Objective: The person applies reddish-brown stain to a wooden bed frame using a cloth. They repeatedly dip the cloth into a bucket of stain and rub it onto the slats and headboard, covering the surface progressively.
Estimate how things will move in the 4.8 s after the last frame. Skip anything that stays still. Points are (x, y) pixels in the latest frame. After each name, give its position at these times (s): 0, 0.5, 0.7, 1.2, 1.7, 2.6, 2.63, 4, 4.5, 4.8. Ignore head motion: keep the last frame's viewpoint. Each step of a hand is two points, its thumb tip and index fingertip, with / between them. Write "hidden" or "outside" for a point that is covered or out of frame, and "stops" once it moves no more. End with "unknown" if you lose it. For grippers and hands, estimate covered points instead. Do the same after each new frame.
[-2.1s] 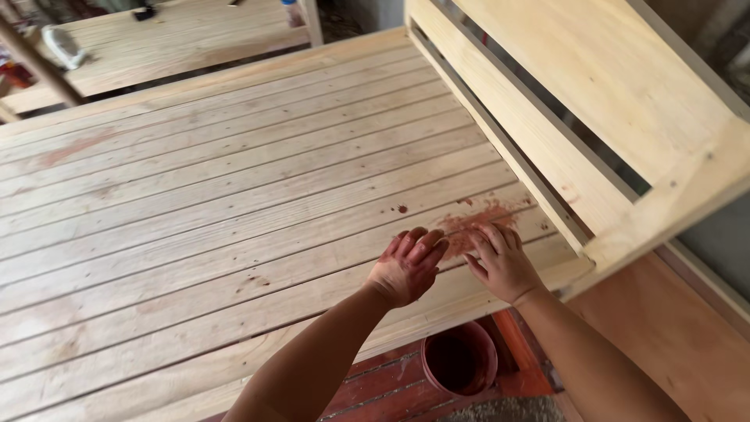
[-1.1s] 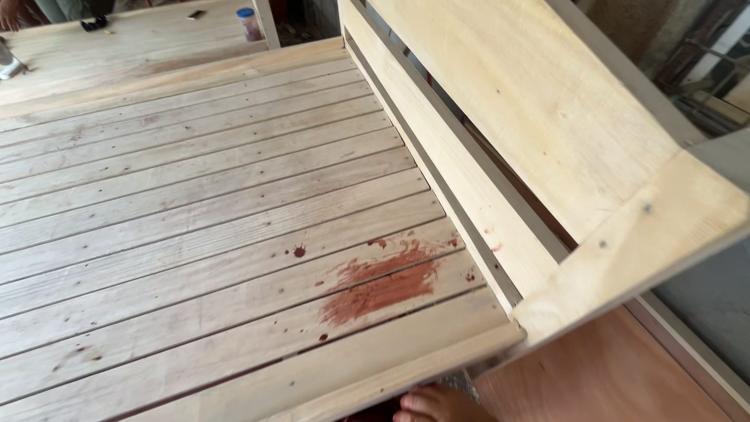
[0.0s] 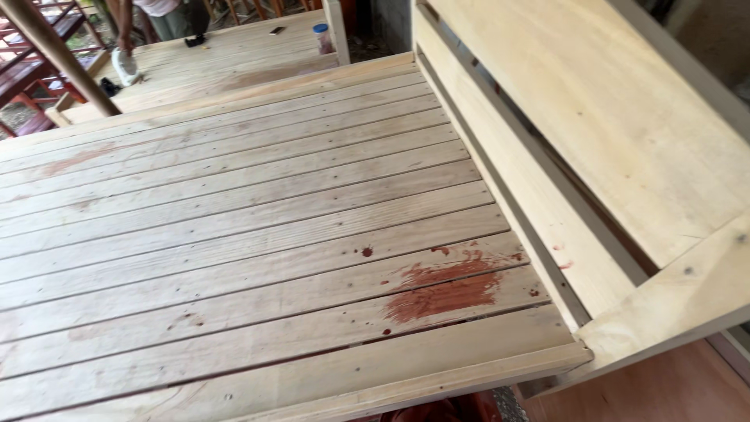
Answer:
stain-soaked reddish-brown cloth: hidden hidden outside outside outside (467, 321) (462, 321) (528, 331) (391, 370) (399, 369)
left hand: (432, 401)/(426, 386) (432, 405)/(424, 392) (434, 412)/(424, 401) (415, 395)/(419, 399) outside/(421, 410) (435, 317)/(422, 313) (429, 318)/(418, 305) (510, 364)/(522, 354) (379, 394)/(399, 390) (389, 391)/(418, 385)
right hand: (409, 377)/(395, 378) (425, 385)/(402, 388) (453, 411)/(426, 420) (442, 400)/(446, 406) (440, 404)/(441, 403) (514, 307)/(514, 312) (512, 306)/(516, 310) (515, 327)/(525, 320) (480, 319)/(507, 300) (487, 329)/(522, 303)

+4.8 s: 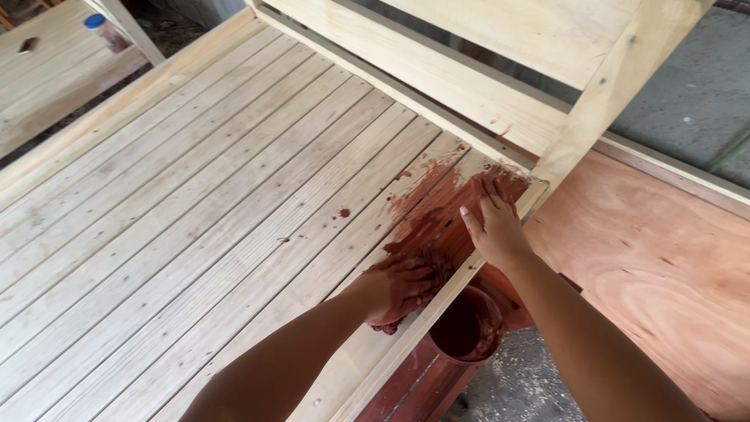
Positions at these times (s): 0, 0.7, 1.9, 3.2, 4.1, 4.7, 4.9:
stain-soaked reddish-brown cloth: (416, 281) (494, 193) (379, 312) (474, 187) (464, 184) (473, 186) (479, 195)
left hand: (419, 301)/(436, 283) (502, 210)/(506, 192) (391, 343)/(397, 311) (475, 205)/(468, 179) (471, 204)/(470, 178) (488, 200)/(481, 172) (493, 206)/(495, 180)
right hand: (463, 208)/(475, 175) (519, 221)/(519, 195) (463, 263)/(482, 238) (497, 209)/(503, 189) (487, 186)/(496, 164) (501, 186)/(508, 163) (503, 186)/(511, 162)

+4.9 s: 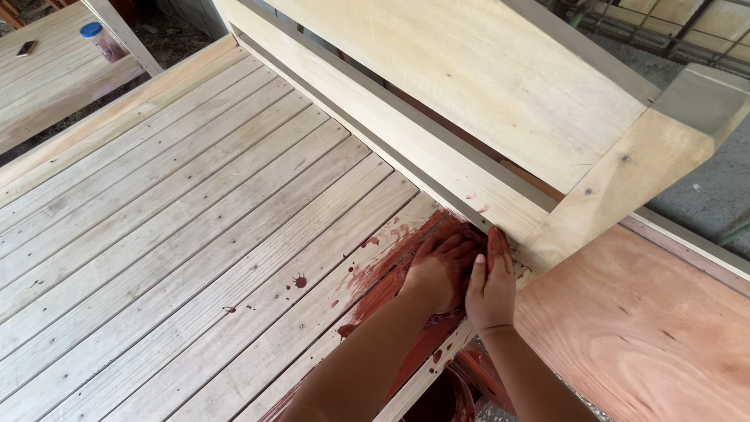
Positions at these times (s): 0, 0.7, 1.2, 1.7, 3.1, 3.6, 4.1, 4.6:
stain-soaked reddish-brown cloth: (457, 260) (457, 251) (454, 248) (463, 251) (281, 412) (351, 307) (437, 223) (363, 291)
left hand: (471, 276)/(476, 244) (469, 274)/(476, 248) (469, 258)/(468, 230) (488, 280)/(499, 257) outside/(315, 403) (373, 325)/(372, 293) (456, 240)/(458, 214) (379, 321)/(379, 288)
right hand: (482, 256)/(494, 228) (485, 255)/(495, 227) (510, 269)/(513, 243) (499, 275)/(501, 248) (292, 354)/(292, 332) (400, 278)/(407, 257) (436, 281)/(451, 246) (399, 289)/(416, 259)

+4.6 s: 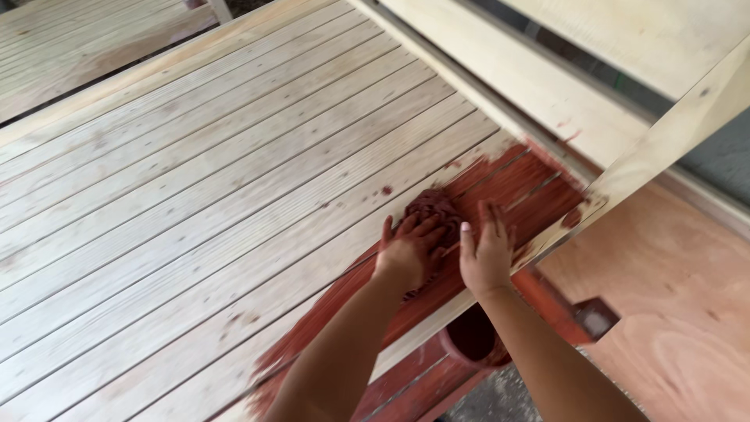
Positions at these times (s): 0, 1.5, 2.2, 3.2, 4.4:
stain-soaked reddish-brown cloth: (429, 223) (467, 227) (491, 228) (416, 282) (520, 221)
left hand: (443, 250)/(444, 223) (485, 253)/(493, 233) (529, 256)/(546, 244) (428, 321)/(439, 282) (544, 242)/(559, 206)
right hand: (466, 223)/(483, 201) (519, 261)/(527, 236) (568, 248)/(573, 230) (460, 293)/(459, 280) (587, 247)/(581, 235)

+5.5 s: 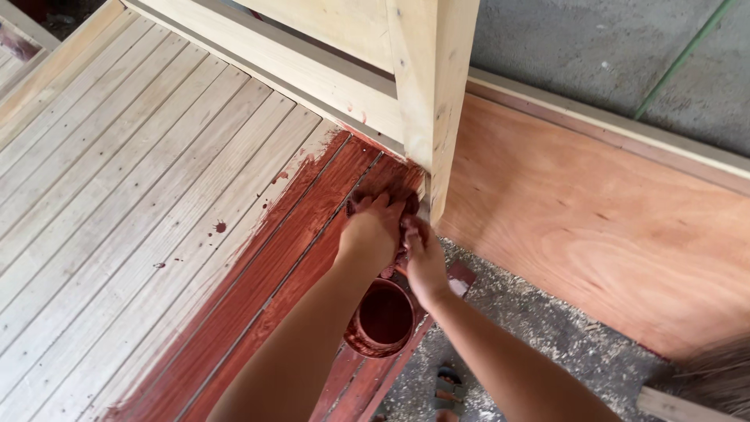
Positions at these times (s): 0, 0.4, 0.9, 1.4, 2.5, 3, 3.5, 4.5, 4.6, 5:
stain-soaked reddish-brown cloth: (389, 217) (405, 238) (425, 239) (419, 245) (427, 229) (422, 226) (419, 241) (429, 211) (430, 211) (426, 222)
left hand: (387, 233)/(394, 200) (409, 221)/(419, 191) (390, 178)/(385, 168) (375, 193)/(371, 177) (381, 195)/(376, 185) stops
right hand: (413, 229)/(407, 218) (410, 239)/(405, 230) (455, 241)/(454, 221) (436, 258)/(417, 257) (398, 194)/(435, 212) (400, 171)/(440, 199) (377, 238)/(412, 260) (389, 196)/(410, 226) (390, 198)/(406, 223) (410, 189)/(440, 215)

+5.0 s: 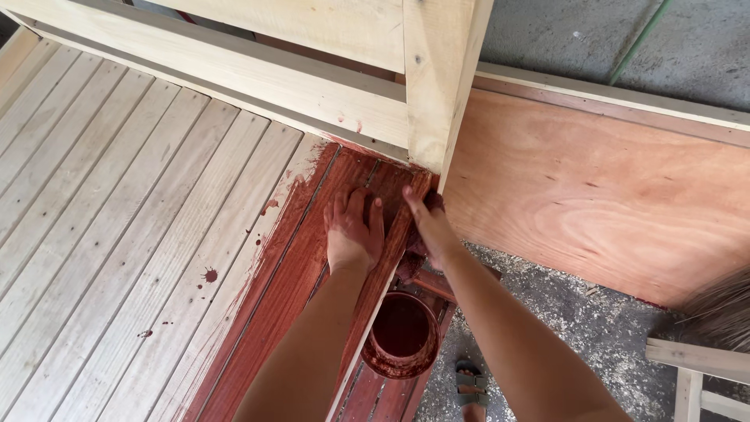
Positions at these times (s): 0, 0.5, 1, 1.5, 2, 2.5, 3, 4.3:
stain-soaked reddish-brown cloth: (424, 223) (396, 285) (411, 243) (420, 231) (421, 245) (355, 274) (389, 189) (332, 300)
left hand: (376, 202)/(365, 193) (372, 220)/(378, 214) (336, 254)/(358, 245) (381, 259)/(388, 214) (382, 234)/(414, 204) (372, 295)/(368, 248) (421, 211)/(424, 184) (356, 332)/(360, 311)
right hand: (404, 192)/(434, 212) (358, 301)/(385, 292) (414, 224)/(396, 226) (447, 214)/(427, 205) (444, 225)/(428, 216) (430, 242)/(420, 240) (447, 248)/(437, 243) (419, 336)/(411, 330)

